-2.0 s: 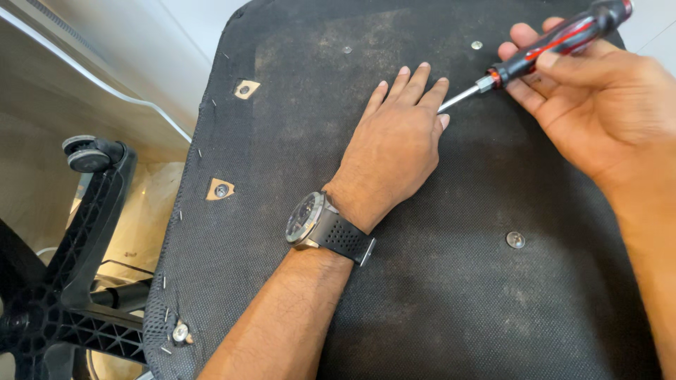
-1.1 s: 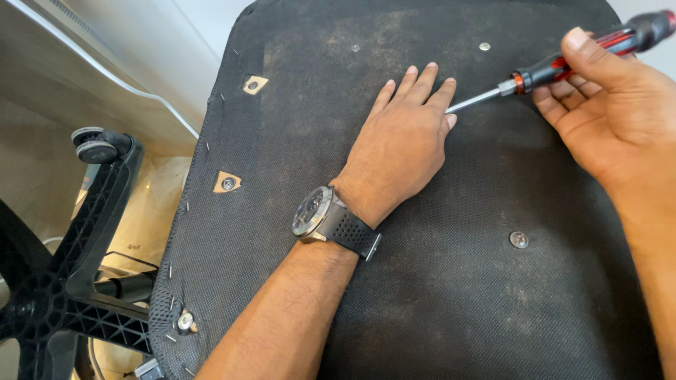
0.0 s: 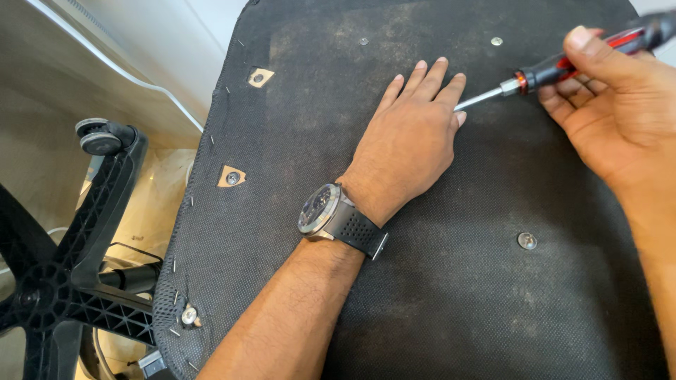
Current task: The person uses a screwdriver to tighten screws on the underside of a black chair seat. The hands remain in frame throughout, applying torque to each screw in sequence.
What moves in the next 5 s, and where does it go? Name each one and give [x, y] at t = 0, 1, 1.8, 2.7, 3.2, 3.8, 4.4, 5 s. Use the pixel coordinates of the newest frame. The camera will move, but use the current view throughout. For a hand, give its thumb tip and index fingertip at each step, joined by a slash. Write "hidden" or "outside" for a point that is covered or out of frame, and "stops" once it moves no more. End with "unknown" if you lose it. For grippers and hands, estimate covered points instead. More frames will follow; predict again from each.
red and black screwdriver: [560, 68] [567, 53] [568, 51] [571, 56] [568, 66] [565, 50] [565, 56] [562, 70]
right hand: [578, 39]/[586, 34] [591, 47]/[591, 25] [598, 46]/[595, 23] [594, 34]/[595, 23] [597, 37]/[597, 24] [597, 39]/[592, 23] [593, 46]/[597, 26] [591, 39]/[592, 27]

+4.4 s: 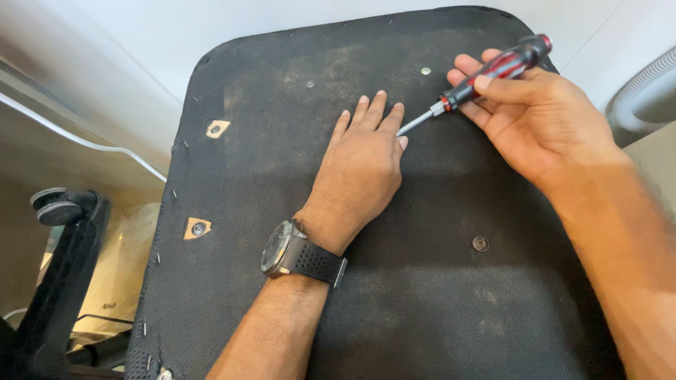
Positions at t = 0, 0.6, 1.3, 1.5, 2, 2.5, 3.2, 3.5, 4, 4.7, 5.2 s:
right hand: [491, 77]/[491, 60] [487, 72]/[488, 61] [480, 76]/[482, 64] [477, 86]/[479, 66] [478, 79]/[481, 65] [479, 70]/[484, 71] [483, 77]/[484, 63] [482, 77]/[483, 64] [486, 75]/[487, 60] stops

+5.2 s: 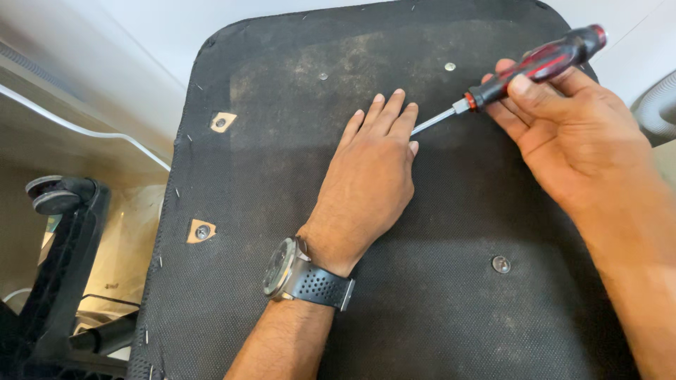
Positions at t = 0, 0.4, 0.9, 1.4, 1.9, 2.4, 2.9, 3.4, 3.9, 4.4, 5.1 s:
red and black screwdriver: [504, 84] [509, 84] [504, 98] [500, 93] [502, 97] [497, 95] [506, 98] [505, 96] [505, 94] [494, 96] [511, 88]
right hand: [524, 78]/[527, 66] [522, 67]/[528, 57] [524, 82]/[530, 69] [522, 88]/[523, 70] [520, 90]/[520, 68] [515, 91]/[525, 73] [518, 73]/[525, 72] [525, 85]/[534, 72] [518, 75]/[528, 69] [516, 93]/[523, 73] [523, 94]/[534, 70]

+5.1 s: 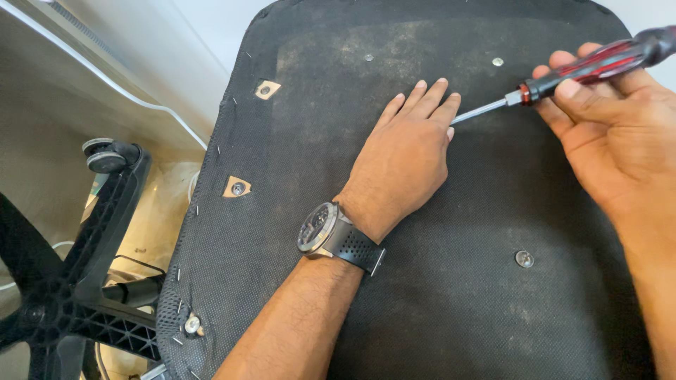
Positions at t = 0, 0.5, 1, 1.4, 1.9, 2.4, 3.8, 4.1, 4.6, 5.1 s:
red and black screwdriver: [563, 80] [569, 95] [560, 80] [567, 67] [568, 75] [560, 73] [556, 79] [555, 86] [546, 75] [550, 88]
right hand: [576, 86]/[590, 63] [583, 77]/[587, 67] [570, 84]/[585, 62] [586, 61]/[588, 39] [583, 58]/[587, 46] [591, 67]/[596, 48] [582, 64]/[584, 51] [579, 60]/[578, 44] [570, 64]/[572, 54] [568, 71]/[573, 57]

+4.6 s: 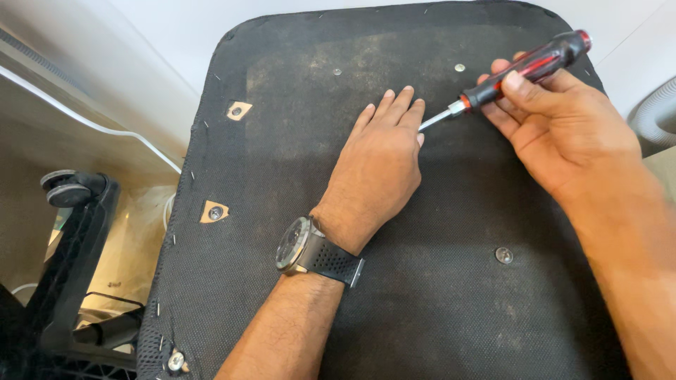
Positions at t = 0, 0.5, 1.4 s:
red and black screwdriver: [499, 85] [504, 97] [510, 98]
left hand: [416, 137]/[419, 102] [417, 140]/[419, 102] [446, 140]/[435, 98]

